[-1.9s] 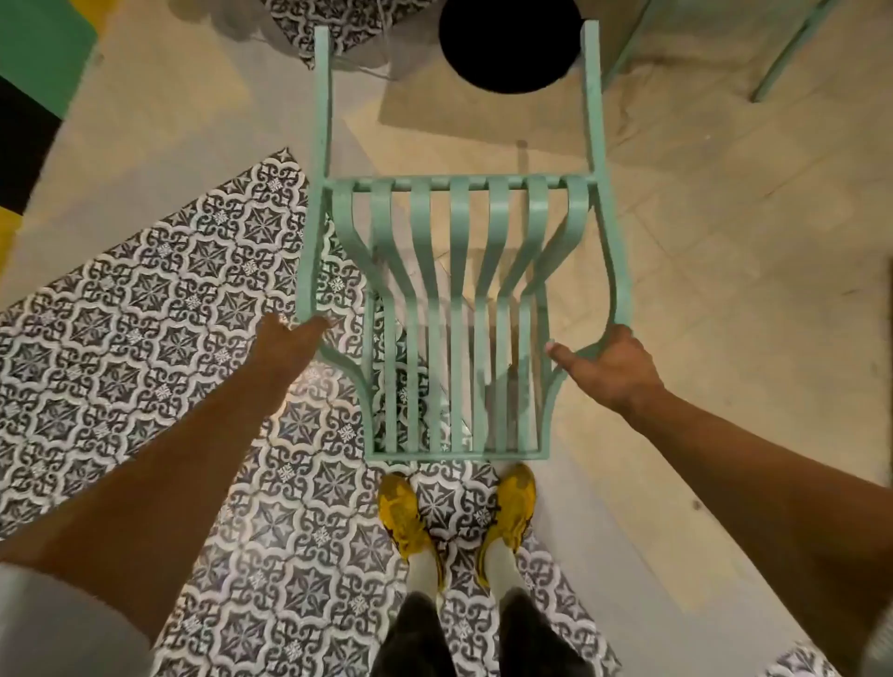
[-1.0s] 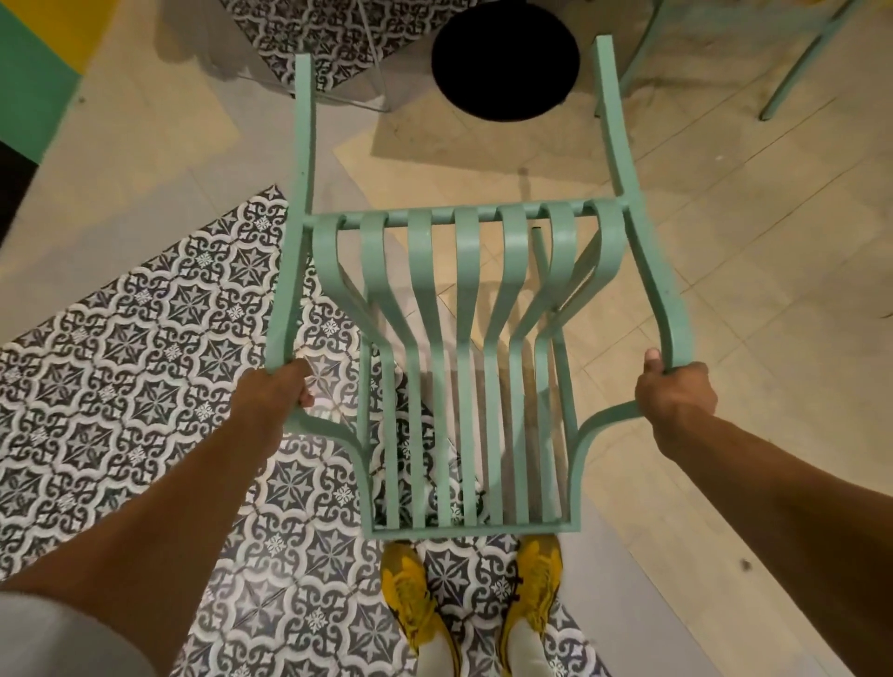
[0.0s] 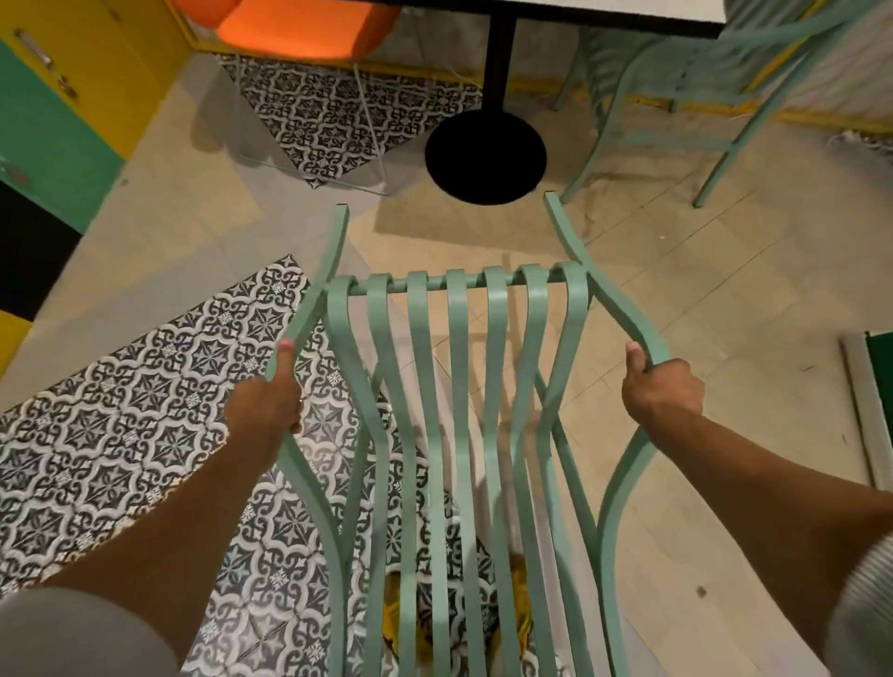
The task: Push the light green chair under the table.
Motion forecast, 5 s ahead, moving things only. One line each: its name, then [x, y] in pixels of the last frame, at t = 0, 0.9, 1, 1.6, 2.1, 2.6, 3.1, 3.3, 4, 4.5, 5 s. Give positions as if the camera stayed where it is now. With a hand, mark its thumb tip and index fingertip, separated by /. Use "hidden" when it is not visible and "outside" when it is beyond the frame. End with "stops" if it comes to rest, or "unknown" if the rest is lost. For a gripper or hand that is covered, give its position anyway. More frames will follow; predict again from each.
light green slatted metal chair: [459, 426] [457, 434] [455, 431] [455, 424] [457, 437] [456, 484] [454, 470] [452, 452] [456, 506] [454, 538] [457, 642]
left hand: [289, 338]/[295, 398] [293, 272]/[284, 324] [298, 266]/[293, 311] [312, 390]/[307, 404] [308, 378]/[300, 384] [302, 407]/[298, 418] [316, 423]/[316, 442] [313, 429]/[307, 483] [314, 466]/[291, 497] [333, 566]/[336, 559] outside
right hand: [634, 341]/[656, 378] [621, 368]/[629, 386] [621, 361]/[633, 377] [615, 338]/[623, 353] unknown

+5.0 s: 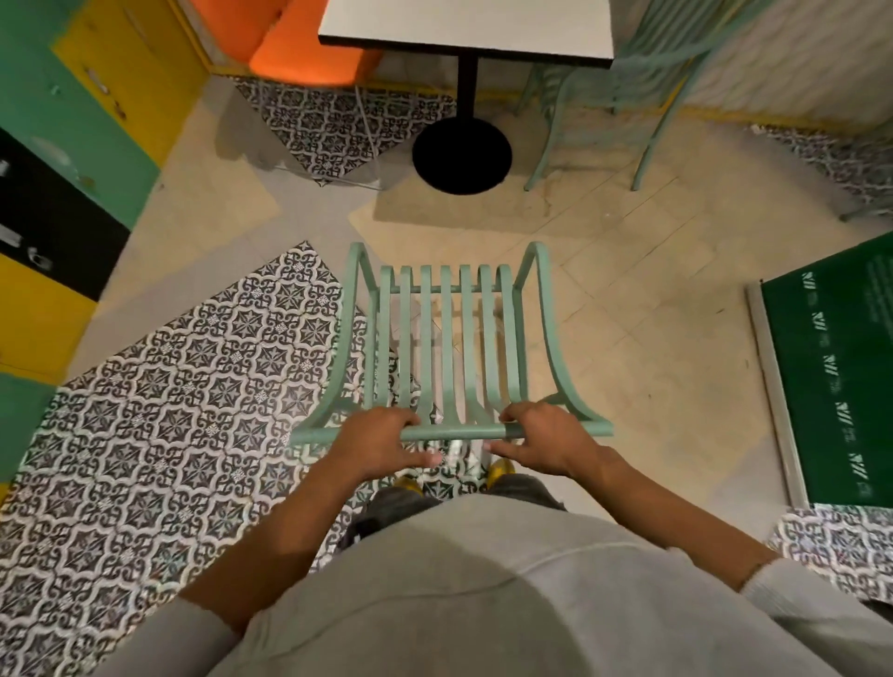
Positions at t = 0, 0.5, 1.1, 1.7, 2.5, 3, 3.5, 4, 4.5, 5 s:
light green slatted metal chair: [448, 370] [448, 371] [440, 342] [442, 290] [432, 230] [430, 196] [439, 165] [436, 152] stops
left hand: [444, 462]/[418, 429] [417, 435]/[416, 421] [401, 410]/[412, 399] [399, 328]/[411, 321] [384, 253]/[396, 247] [380, 202]/[395, 200] [395, 157]/[408, 154] [394, 133]/[402, 132] [409, 130]/[421, 131] [497, 134]/[487, 107]
right hand: [482, 442]/[504, 422] [489, 434]/[510, 423] [481, 404]/[481, 384] [473, 337]/[473, 318] [455, 250]/[460, 241] [449, 206]/[452, 201] [458, 158]/[464, 155] [455, 137]/[462, 131] [470, 129]/[477, 133] [534, 131]/[551, 115]

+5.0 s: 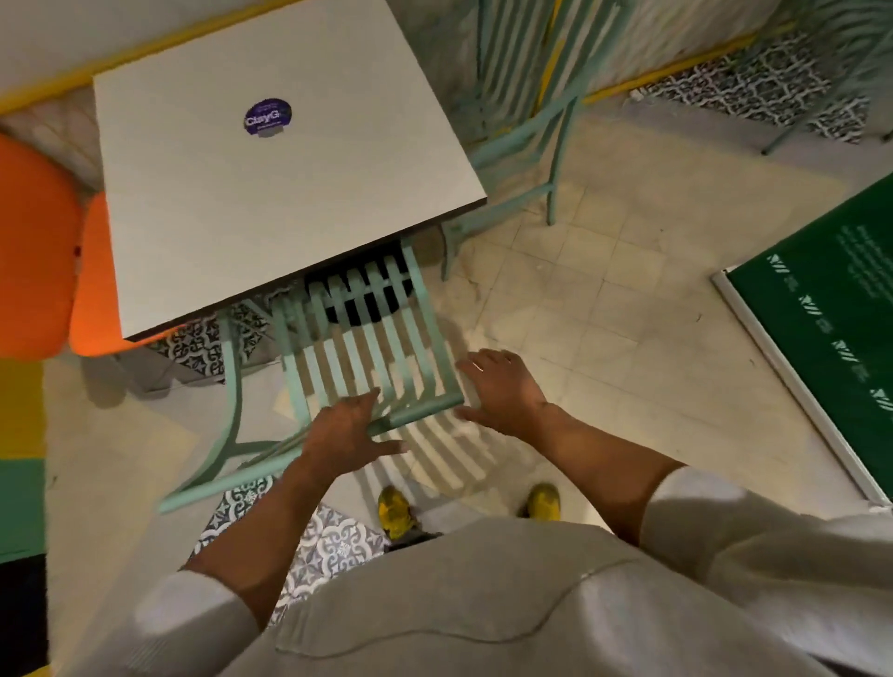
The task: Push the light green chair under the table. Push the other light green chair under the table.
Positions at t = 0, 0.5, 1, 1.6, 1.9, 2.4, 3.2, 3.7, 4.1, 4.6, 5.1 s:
light green slatted metal chair: [342, 384] [396, 333] stops
light green slatted metal chair: [513, 119] [513, 119] [513, 119] [513, 119] [513, 119] [490, 93] [480, 129] [476, 147] [478, 156] [468, 167] [457, 173]
left hand: [411, 443]/[378, 384] [630, 363]/[570, 299] [761, 251]/[697, 207] [715, 77]/[632, 96] outside/[641, 8] outside outside outside [598, 9]/[581, 14] [584, 16]/[566, 22] [570, 12]/[553, 19]
right hand: [453, 407]/[461, 358] [679, 356]/[707, 310] [795, 262]/[816, 218] [749, 54]/[739, 25] outside outside outside outside outside outside outside

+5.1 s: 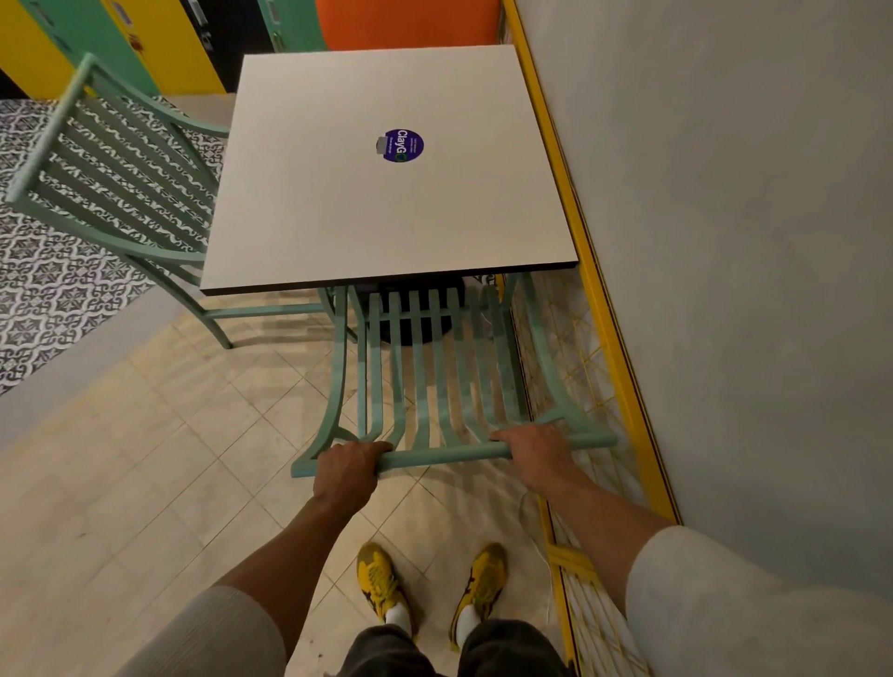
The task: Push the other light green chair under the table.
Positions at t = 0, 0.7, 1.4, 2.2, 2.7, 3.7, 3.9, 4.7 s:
light green slatted metal chair: [142, 202] [142, 202] [142, 202] [142, 202] [142, 202] [142, 202] [142, 169] [181, 191]
light green slatted metal chair: [440, 384] [442, 387] [397, 387] stops
left hand: [381, 456]/[389, 435] [407, 488]/[377, 406] [276, 508]/[232, 433] outside outside outside/[8, 65] [3, 89]/[53, 76] [67, 103]/[89, 113]
right hand: [513, 446]/[492, 426] [472, 478]/[495, 419] [283, 461]/[323, 406] outside/[52, 325] outside/[44, 205] outside/[19, 134] outside/[48, 151] [32, 167]/[49, 173]

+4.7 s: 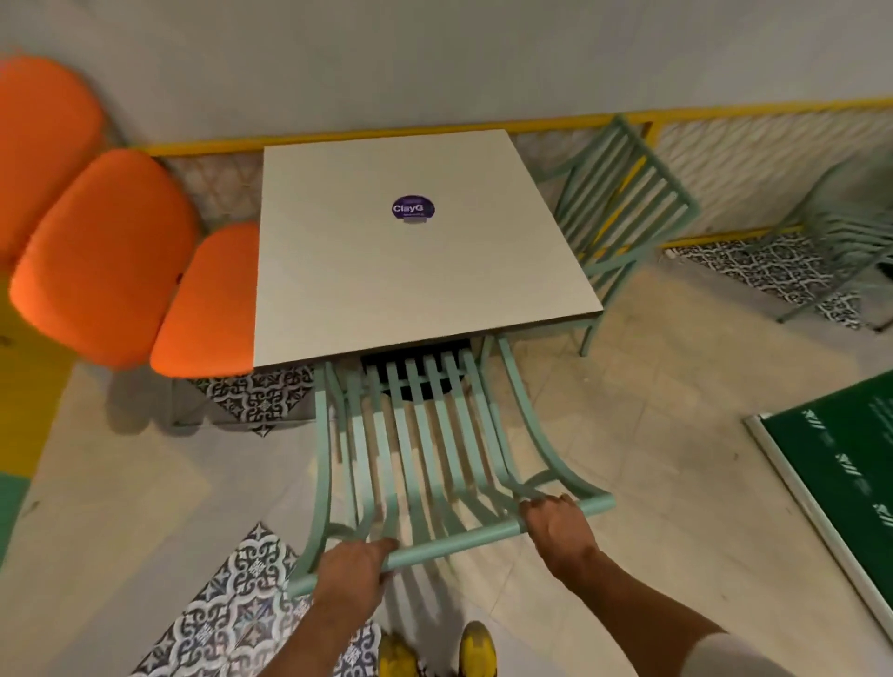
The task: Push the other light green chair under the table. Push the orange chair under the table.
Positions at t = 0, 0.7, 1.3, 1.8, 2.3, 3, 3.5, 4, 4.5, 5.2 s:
light green slatted metal chair: [430, 468] [436, 459] [439, 458] [282, 382] stops
orange padded chair: [126, 265] [126, 265] [126, 265] [126, 265] [126, 265] [126, 265] [126, 265] [152, 256] [166, 273] [171, 257]
left hand: [391, 559]/[396, 530] [388, 540]/[394, 520] [393, 543]/[398, 520] [424, 568]/[379, 464] [181, 582]/[152, 500] outside outside outside outside/[6, 111] outside
right hand: [539, 512]/[530, 506] [542, 501]/[532, 491] [544, 506]/[538, 498] [480, 542]/[491, 451] [217, 504]/[263, 431] outside outside outside outside outside

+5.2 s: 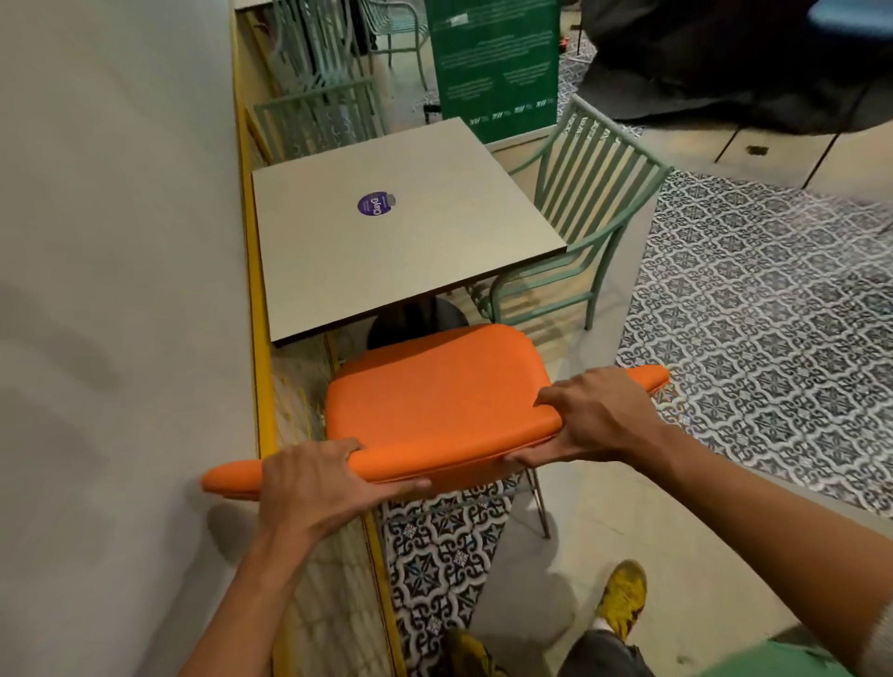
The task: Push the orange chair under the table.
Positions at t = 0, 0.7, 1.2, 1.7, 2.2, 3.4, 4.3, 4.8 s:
orange padded chair: [440, 419] [446, 411] [447, 405] [444, 400] stops
left hand: [421, 487]/[356, 477] [453, 462]/[385, 462] [456, 462]/[383, 456] [452, 461]/[381, 460] [442, 460]/[375, 459] [458, 460]/[401, 404] [496, 428]/[427, 429] [489, 443]/[418, 369]
right hand: [513, 460]/[550, 412] [540, 425]/[569, 387] [540, 423]/[572, 385] [536, 415]/[576, 382] [530, 415]/[575, 385] [531, 431]/[534, 371] [560, 394]/[599, 358] [562, 413]/[548, 344]

